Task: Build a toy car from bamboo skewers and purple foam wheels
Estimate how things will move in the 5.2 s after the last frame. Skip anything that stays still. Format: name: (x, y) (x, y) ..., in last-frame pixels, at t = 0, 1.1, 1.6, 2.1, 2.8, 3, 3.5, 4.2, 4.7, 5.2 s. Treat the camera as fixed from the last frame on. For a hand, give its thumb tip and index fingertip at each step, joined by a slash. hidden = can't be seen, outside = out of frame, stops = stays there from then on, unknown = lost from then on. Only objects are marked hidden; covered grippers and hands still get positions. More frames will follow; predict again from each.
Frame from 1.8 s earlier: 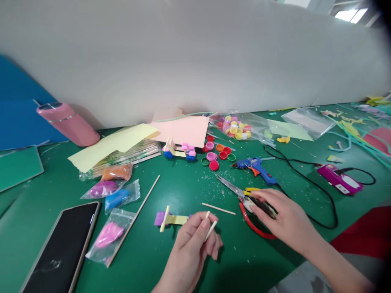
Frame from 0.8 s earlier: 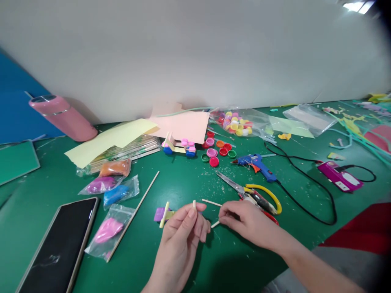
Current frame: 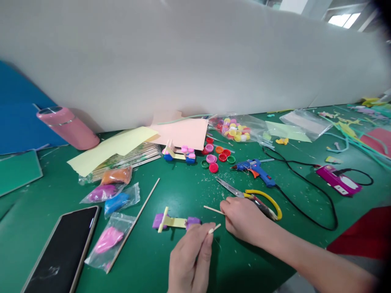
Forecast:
scissors with red and yellow handles: (249, 200) (249, 200) (249, 200) (249, 200) (249, 200) (249, 200) (247, 203) (251, 214) (248, 238) (252, 241)
longer bamboo skewer piece: (216, 211) (220, 210) (218, 223) (221, 218) (211, 252) (205, 254) (206, 228) (207, 225) (201, 225) hidden
tiny bamboo skewer piece: (211, 231) hidden hidden (217, 237) (200, 218) (202, 220) (204, 222) (203, 220) (198, 225) (207, 233)
right hand: (230, 214)/(227, 216) (222, 198)/(217, 206) (217, 218)/(213, 220) (224, 202)/(224, 201) (227, 284)/outside outside (248, 215)/(243, 208) (256, 229)/(251, 205) (257, 270)/(243, 224) (265, 270)/(244, 226)

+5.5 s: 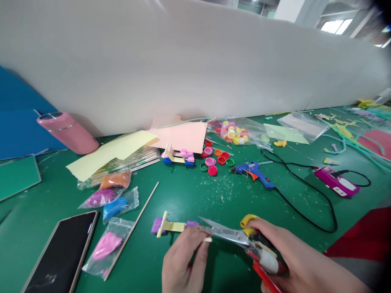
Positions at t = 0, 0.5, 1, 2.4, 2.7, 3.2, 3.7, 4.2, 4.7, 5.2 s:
scissors with red and yellow handles: (253, 247) (254, 247) (253, 242) (253, 248) (253, 250) (252, 213) (250, 211) stops
longer bamboo skewer piece: hidden hidden (210, 231) (210, 232) (209, 230) (207, 227) (210, 256) (207, 254) (205, 255) (204, 246)
tiny bamboo skewer piece: (208, 240) (210, 243) (207, 240) (207, 243) (209, 244) (199, 229) (209, 230) (219, 224) (210, 224) (207, 220)
left hand: (206, 241)/(214, 237) (204, 247)/(212, 240) (204, 243)/(209, 231) (203, 244)/(209, 235) (202, 246)/(210, 237) (208, 229)/(211, 234) (217, 232)/(218, 243) (215, 228)/(215, 234) (214, 229)/(214, 234) (210, 227)/(212, 236)
right hand: (260, 271)/(246, 242) (255, 269)/(256, 255) (254, 268)/(256, 251) (255, 272)/(255, 258) (255, 278)/(255, 260) (255, 220)/(255, 210) (215, 231)/(212, 226) (217, 211)/(223, 222) (210, 222)/(211, 230) (208, 223)/(208, 230)

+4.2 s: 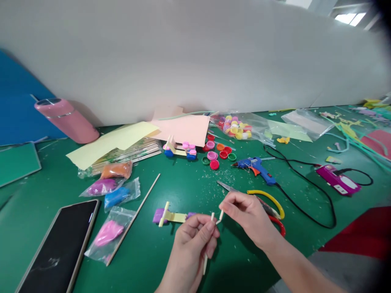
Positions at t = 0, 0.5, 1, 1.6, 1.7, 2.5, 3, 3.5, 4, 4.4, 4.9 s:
longer bamboo skewer piece: (208, 243) (206, 245) (206, 236) (207, 235) (207, 235) (209, 239) (208, 233) (208, 233) (207, 231) (206, 213) (204, 211)
tiny bamboo skewer piece: (221, 215) (212, 215) (209, 211) (209, 212) (210, 212) (213, 217) (212, 214) (211, 214) (211, 214) (209, 208) (208, 203)
left hand: (217, 219)/(217, 225) (215, 220)/(216, 225) (212, 218)/(213, 227) (214, 219)/(214, 225) (214, 219)/(214, 225) (212, 217)/(217, 226) (213, 217)/(218, 222) (212, 217)/(219, 223) (210, 217)/(218, 222) (207, 217)/(214, 222) (207, 219)/(214, 217)
right hand: (220, 203)/(225, 214) (211, 214)/(213, 221) (210, 214)/(210, 221) (210, 214)/(211, 222) (210, 214)/(211, 223) (209, 205)/(215, 217) (209, 202)/(213, 215) (208, 203)/(211, 215) (207, 202)/(211, 215) (210, 198)/(212, 205) (249, 204)/(253, 211)

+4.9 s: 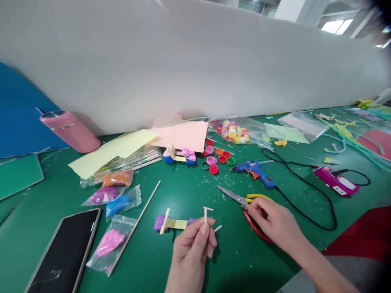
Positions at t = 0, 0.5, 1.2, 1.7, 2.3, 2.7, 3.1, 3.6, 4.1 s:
scissors with red and yellow handles: (250, 208) (253, 211) (249, 236) (241, 236) (242, 235) (245, 239) (244, 240) (252, 242) (254, 246)
longer bamboo skewer piece: (205, 217) (210, 216) (205, 212) (209, 217) (210, 217) (215, 223) (216, 222) (223, 226) (227, 233)
left hand: (208, 225)/(215, 222) (213, 222)/(217, 221) (205, 219)/(211, 217) (205, 227)/(215, 230) (206, 226)/(218, 229) (209, 231)/(221, 229) (210, 231)/(220, 231) (223, 234)/(224, 240) (224, 235)/(221, 247)
right hand: (250, 208)/(253, 216) (270, 225)/(257, 204) (261, 263)/(247, 215) (251, 273)/(239, 217) (250, 267)/(237, 216) (252, 256)/(241, 229) (253, 252)/(241, 229) (263, 258)/(248, 234) (263, 259)/(246, 232)

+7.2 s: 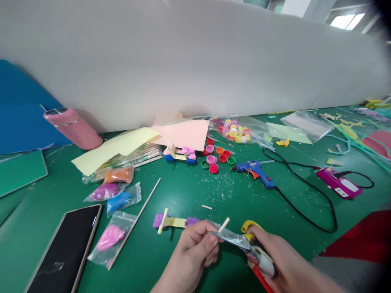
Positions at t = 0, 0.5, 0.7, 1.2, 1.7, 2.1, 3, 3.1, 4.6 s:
scissors with red and yellow handles: (252, 248) (252, 247) (252, 248) (250, 245) (250, 245) (250, 246) (250, 247) (250, 247) (252, 200)
left hand: (218, 235)/(221, 244) (216, 231)/(220, 243) (217, 231)/(220, 242) (216, 231)/(220, 244) (217, 232)/(221, 242) (216, 234)/(220, 244) (214, 230)/(218, 243) (215, 230)/(219, 242) (218, 236)/(223, 230)
right hand: (256, 264)/(249, 252) (252, 261)/(249, 249) (254, 264)/(251, 253) (249, 258)/(246, 245) (250, 258)/(246, 244) (252, 260)/(246, 243) (253, 266)/(248, 251) (251, 262)/(247, 248) (227, 229)/(223, 233)

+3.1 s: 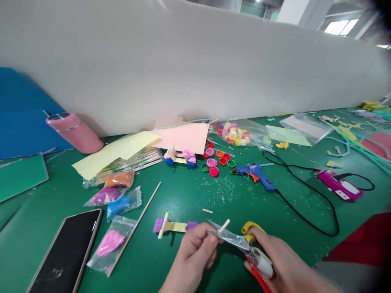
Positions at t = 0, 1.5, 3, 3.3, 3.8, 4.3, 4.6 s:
scissors with red and yellow handles: (251, 251) (253, 203) stops
left hand: (216, 234)/(220, 246) (219, 240)/(224, 234) (216, 241)/(224, 237) (214, 242)/(224, 239) (227, 246)/(233, 237) (215, 256)/(220, 250) (168, 271)/(180, 254)
right hand: (253, 267)/(248, 252) (228, 233)/(224, 237) (227, 233)/(228, 246) (231, 228)/(229, 240) (237, 212)/(231, 217) (231, 220)/(226, 221) (226, 223)/(221, 220)

